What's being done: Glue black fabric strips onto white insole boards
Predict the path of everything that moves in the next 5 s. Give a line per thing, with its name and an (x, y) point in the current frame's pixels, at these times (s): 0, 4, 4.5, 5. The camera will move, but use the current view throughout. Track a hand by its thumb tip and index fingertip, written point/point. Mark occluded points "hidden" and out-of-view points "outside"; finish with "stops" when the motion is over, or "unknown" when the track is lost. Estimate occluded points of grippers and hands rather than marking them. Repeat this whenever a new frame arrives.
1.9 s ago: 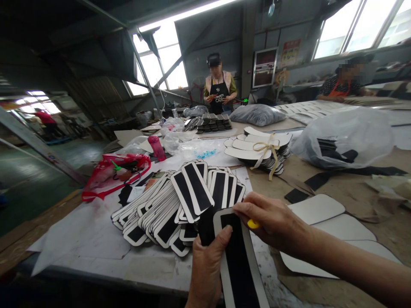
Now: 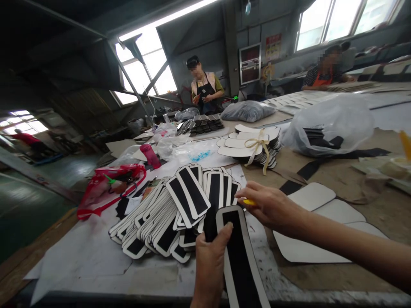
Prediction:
yellow-handled glue brush: (252, 203) outside outside outside
white insole board with black strip: (240, 258) hidden hidden (211, 204)
bunch of black fabric strips: (210, 225) hidden hidden (277, 233)
right hand: (246, 203)/(240, 201) outside outside outside

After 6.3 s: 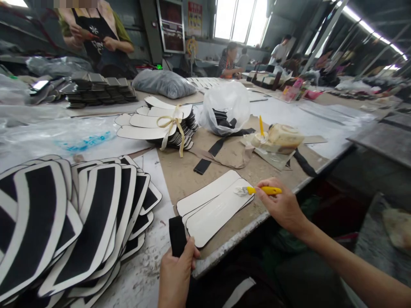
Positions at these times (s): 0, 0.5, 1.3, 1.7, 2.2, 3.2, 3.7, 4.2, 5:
yellow-handled glue brush: (259, 190) (269, 191) (234, 240) (251, 218) (252, 211) (242, 253) (247, 251) (276, 199) (205, 212)
bunch of black fabric strips: (177, 235) (177, 236) (179, 236) (180, 236) (179, 237) (194, 262) (205, 265) (183, 279) (172, 229)
black fabric strip: hidden hidden hidden hidden hidden hidden (218, 237) (262, 200) (228, 224)
left hand: (195, 234)/(197, 252) (195, 234)/(196, 255) (197, 235)/(198, 255) (196, 236)/(199, 253) (198, 237)/(199, 247) (229, 258)/(232, 275) (225, 260)/(233, 267) (202, 263)/(200, 269) (189, 230)/(186, 236)
right hand: (258, 189)/(259, 190) (267, 192)/(263, 190) (240, 243)/(232, 241) (250, 220)/(248, 221) (251, 211)/(250, 211) (212, 260)/(216, 249) (223, 246)/(229, 248) (256, 189)/(258, 194) (201, 218)/(205, 219)

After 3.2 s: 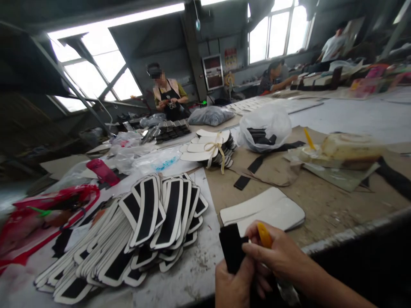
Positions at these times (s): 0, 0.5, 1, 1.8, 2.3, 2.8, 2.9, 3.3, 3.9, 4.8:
yellow-handled glue brush: (271, 252) (281, 259) (315, 215) (244, 222) (241, 224) (241, 225) (241, 225) (240, 225) (284, 201) (287, 201)
bunch of black fabric strips: (231, 248) (242, 261) (225, 271) (217, 230) (217, 229) (220, 228) stops
black fabric strip: hidden (253, 241) (299, 215) (268, 238) (267, 236) (266, 237) (267, 237) (268, 238) (261, 223) (259, 224)
left hand: (258, 251)/(265, 273) (259, 261)/(270, 274) (241, 262)/(240, 271) (230, 234)/(228, 240) (230, 235)/(228, 242) (233, 232)/(229, 242) (233, 233)/(229, 242) (234, 233)/(230, 241) stops
right hand: (243, 247)/(249, 246) (256, 246)/(264, 253) (290, 203)/(296, 209) (240, 226)/(245, 230) (241, 227)/(244, 230) (240, 228)/(243, 229) (240, 229)/(243, 229) (240, 229)/(243, 228) (283, 209)/(285, 209) (284, 207)/(287, 204)

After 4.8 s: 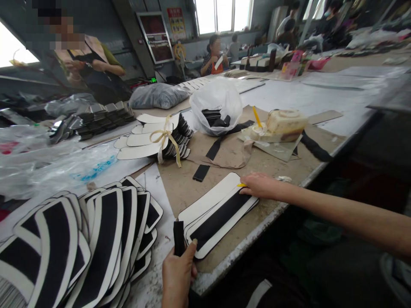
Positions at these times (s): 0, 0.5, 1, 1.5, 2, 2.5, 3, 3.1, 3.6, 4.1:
yellow-handled glue brush: (244, 185) (248, 180) (249, 181) (269, 182) (265, 185) (252, 184) (248, 180) (250, 183) (251, 184) (265, 202)
bunch of black fabric strips: (179, 238) (180, 240) (180, 238) (172, 245) (155, 267) (153, 264) (149, 266) (149, 265) (146, 266) (146, 267)
black fabric strip: (220, 218) (222, 218) (224, 217) (228, 216) (219, 222) (212, 224) (208, 223) (207, 224) (208, 225) (212, 223)
white insole board: (222, 221) (222, 221) (222, 221) (230, 216) (221, 223) (214, 225) (209, 224) (208, 225) (209, 226) (214, 224)
left hand: (195, 237)/(194, 253) (196, 238)/(193, 253) (196, 240)/(193, 251) (190, 242)/(181, 249) (173, 254)/(174, 251) (176, 253)/(171, 248) (175, 255)/(171, 250) (174, 255)/(172, 250) (174, 255)/(171, 250) (172, 257)/(171, 258)
right hand: (242, 192)/(244, 187) (243, 190)/(246, 181) (245, 190)/(250, 183) (248, 190)/(257, 182) (244, 191)/(248, 186) (233, 193)/(241, 190) (232, 191)/(242, 191) (233, 191)/(244, 192) (235, 194)/(239, 194) (243, 188)/(243, 188)

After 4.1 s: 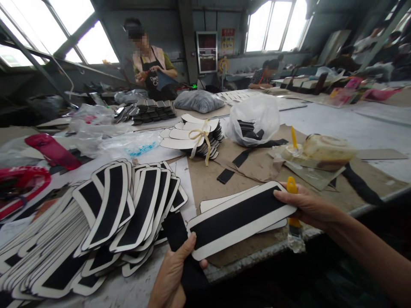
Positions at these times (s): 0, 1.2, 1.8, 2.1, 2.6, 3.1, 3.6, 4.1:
yellow-handled glue brush: (293, 214) (281, 191) (291, 213) (289, 210) (286, 206) (278, 207) (275, 202) hidden
bunch of black fabric strips: (176, 233) (171, 232) (172, 233) (169, 232) (166, 233) (165, 232) (163, 232) (161, 232)
black fabric strip: (236, 217) (230, 215) (233, 216) (234, 212) (224, 215) (223, 213) stops
white insole board: (238, 219) (230, 217) (234, 218) (235, 214) (225, 216) (224, 215) (223, 213) (222, 213)
left hand: (197, 233)/(194, 234) (196, 232)/(190, 228) (196, 232)/(191, 230) (188, 229)/(189, 225) (190, 233)/(184, 229) (186, 233)/(181, 230) (185, 230)/(181, 222) (181, 230)/(181, 224)
right hand: (273, 195)/(271, 197) (264, 195)/(266, 199) (270, 190)/(276, 196) unknown

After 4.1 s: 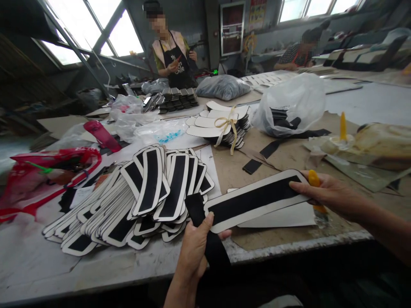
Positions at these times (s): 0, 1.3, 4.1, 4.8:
yellow-handled glue brush: hidden (303, 206) (235, 161) hidden
bunch of black fabric strips: (196, 210) (203, 208) (111, 218) hidden
black fabric strip: (254, 199) (254, 194) (188, 178) (172, 189)
white insole board: (255, 201) (255, 195) (189, 179) (172, 189)
left hand: (215, 211)/(212, 206) (226, 209)/(225, 205) (141, 206)/(146, 213) unknown

